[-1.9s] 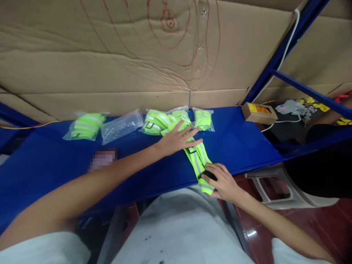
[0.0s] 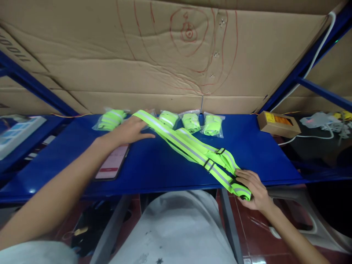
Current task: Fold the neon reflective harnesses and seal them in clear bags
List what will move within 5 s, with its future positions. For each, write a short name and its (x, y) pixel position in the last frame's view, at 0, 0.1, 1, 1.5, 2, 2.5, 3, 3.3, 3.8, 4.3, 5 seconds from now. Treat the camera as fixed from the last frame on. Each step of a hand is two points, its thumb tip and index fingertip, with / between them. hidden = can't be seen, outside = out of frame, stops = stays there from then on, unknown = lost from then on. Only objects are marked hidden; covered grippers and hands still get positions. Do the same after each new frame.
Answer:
neon reflective harness: (195, 150) (196, 151) (199, 158) (194, 155) (195, 158) (197, 157) (189, 154) (198, 158) (204, 163) (198, 160) (197, 157)
left hand: (156, 135)/(157, 120) (155, 133)/(156, 130) (165, 131)/(173, 131) (148, 121)/(149, 121) (181, 136)/(185, 133) (213, 167)/(219, 155) (211, 168)/(219, 160) (212, 171)/(218, 160) (212, 170)/(218, 160) (209, 165)/(216, 160) (210, 169)/(217, 164)
right hand: (237, 194)/(236, 181) (237, 195)/(236, 181) (241, 204)/(238, 186) (241, 204)/(237, 185) (238, 206)/(236, 184) (233, 201)/(234, 186) (215, 188)/(216, 173) (214, 211)/(211, 180) (214, 199)/(219, 187) (207, 199)/(204, 168) (201, 184)/(208, 175)

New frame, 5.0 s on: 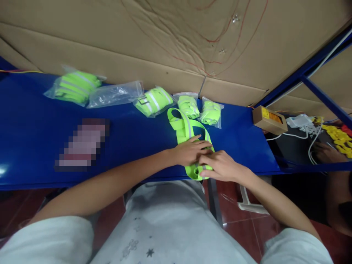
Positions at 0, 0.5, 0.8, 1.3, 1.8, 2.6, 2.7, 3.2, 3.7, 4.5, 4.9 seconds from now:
neon reflective harness: (193, 147) (192, 148) (194, 151) (197, 156) (197, 156) (196, 156) (197, 154) (197, 151) (197, 150) (201, 154) (201, 156)
left hand: (205, 160)/(212, 155) (192, 156)/(210, 149) (204, 151)/(207, 151) (205, 152)/(208, 151) (199, 149)/(208, 147) (198, 152)/(203, 147) (199, 154)/(205, 145) (195, 142)/(202, 146) (192, 137)/(192, 134) (195, 168)/(206, 158) (195, 166)/(204, 154)
right hand: (198, 176)/(203, 166) (190, 189)/(191, 158) (189, 181)/(190, 166) (192, 173)/(201, 172) (186, 179)/(191, 153) (182, 158)/(192, 155) (182, 154)/(188, 148) (182, 168)/(185, 150) (183, 165)/(185, 149) (198, 170)/(199, 158) (195, 167)/(194, 156)

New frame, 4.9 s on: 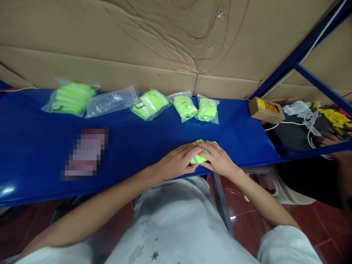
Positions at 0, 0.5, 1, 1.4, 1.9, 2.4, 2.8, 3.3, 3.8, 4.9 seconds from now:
neon reflective harness: (201, 153) (179, 140) (201, 119) (203, 119) (200, 134) (194, 137) (187, 134) (185, 136) (173, 138) (159, 139)
clear zip bag: (112, 101) (112, 101) (124, 97) (136, 92) (175, 129) (166, 132) (156, 129) (156, 133) (160, 137) (161, 138)
left hand: (196, 163)/(204, 150) (183, 142)/(174, 119) unknown
right hand: (197, 164)/(194, 153) (183, 143)/(177, 135) (199, 112)/(204, 106) (203, 108)/(204, 109) (191, 128)/(196, 123) (187, 134)/(197, 126) (188, 134)/(190, 124) (183, 132)/(191, 123) (181, 132)/(184, 124) (180, 134)/(186, 127)

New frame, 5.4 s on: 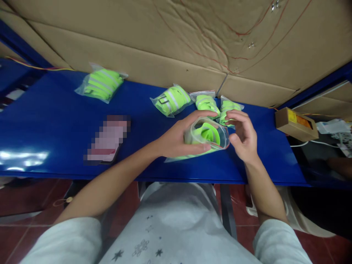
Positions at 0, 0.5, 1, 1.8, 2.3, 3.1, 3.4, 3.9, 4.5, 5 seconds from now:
neon reflective harness: (201, 138) (202, 140) (201, 142) (207, 144) (197, 146) (202, 155) stops
clear zip bag: (200, 138) (201, 140) (201, 140) (207, 141) (198, 143) (201, 153) stops
left hand: (212, 150)/(218, 118) (214, 152)/(219, 118) (213, 132)/(214, 128) (215, 134)/(208, 122) (208, 126)/(199, 126) (213, 134)/(208, 135) (210, 132)/(207, 133) (210, 133)/(208, 134) (207, 132)/(207, 129) (207, 129)/(203, 131)
right hand: (230, 136)/(226, 120) (216, 140)/(221, 137) (223, 143)/(225, 133) (226, 131)/(226, 132) (217, 133)/(216, 131) (213, 136)/(214, 137) (213, 136)/(213, 136) (211, 135)/(212, 138) stops

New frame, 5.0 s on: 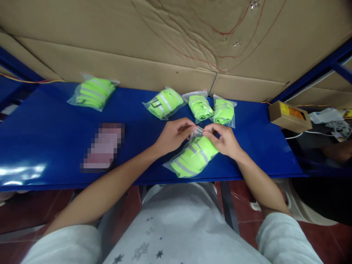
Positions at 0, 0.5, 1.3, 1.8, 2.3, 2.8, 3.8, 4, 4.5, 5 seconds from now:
neon reflective harness: (195, 156) (194, 161) (194, 155) (145, 91) (115, 83) (124, 101) (118, 99) (118, 99) (118, 99) (126, 95)
clear zip bag: (194, 155) (193, 160) (193, 152) (142, 90) (115, 83) (124, 101) (117, 101) (117, 101) (117, 101) (126, 95)
bagged neon harness: (200, 106) (200, 106) (200, 106) (200, 106) (200, 106) (207, 99) (200, 109) (191, 118) stops
left hand: (199, 129)/(196, 131) (200, 133)/(198, 134) (202, 135)/(201, 128) (127, 86)/(132, 88) (100, 78)/(103, 77) (128, 115)/(126, 105) (186, 124)/(183, 125) (188, 129)/(186, 130) (184, 123)/(186, 125) (133, 106)/(123, 88)
right hand: (203, 134)/(204, 135) (201, 135)/(201, 136) (207, 134)/(208, 136) (215, 126)/(212, 125) (205, 127)/(205, 117) (210, 97)/(208, 94) (224, 104)/(219, 95) (199, 122)/(203, 108) (195, 128)/(192, 126) (194, 128)/(192, 127)

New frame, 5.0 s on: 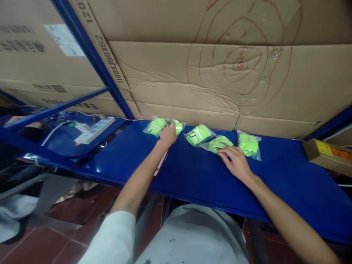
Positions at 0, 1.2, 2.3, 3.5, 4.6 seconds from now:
neon reflective harness: (176, 128) (169, 128) stops
clear zip bag: (176, 128) (169, 129) stops
bagged neon harness: (219, 144) (219, 143) (220, 144) (221, 149) (204, 152)
left hand: (177, 135)/(174, 124) (207, 146)/(208, 147) (211, 146)/(210, 145) (217, 155)/(214, 161) (221, 168)/(217, 171)
right hand: (220, 154)/(218, 153) (227, 156)/(224, 153) (235, 147)/(233, 148) (217, 157)/(217, 161) (224, 162)/(220, 157)

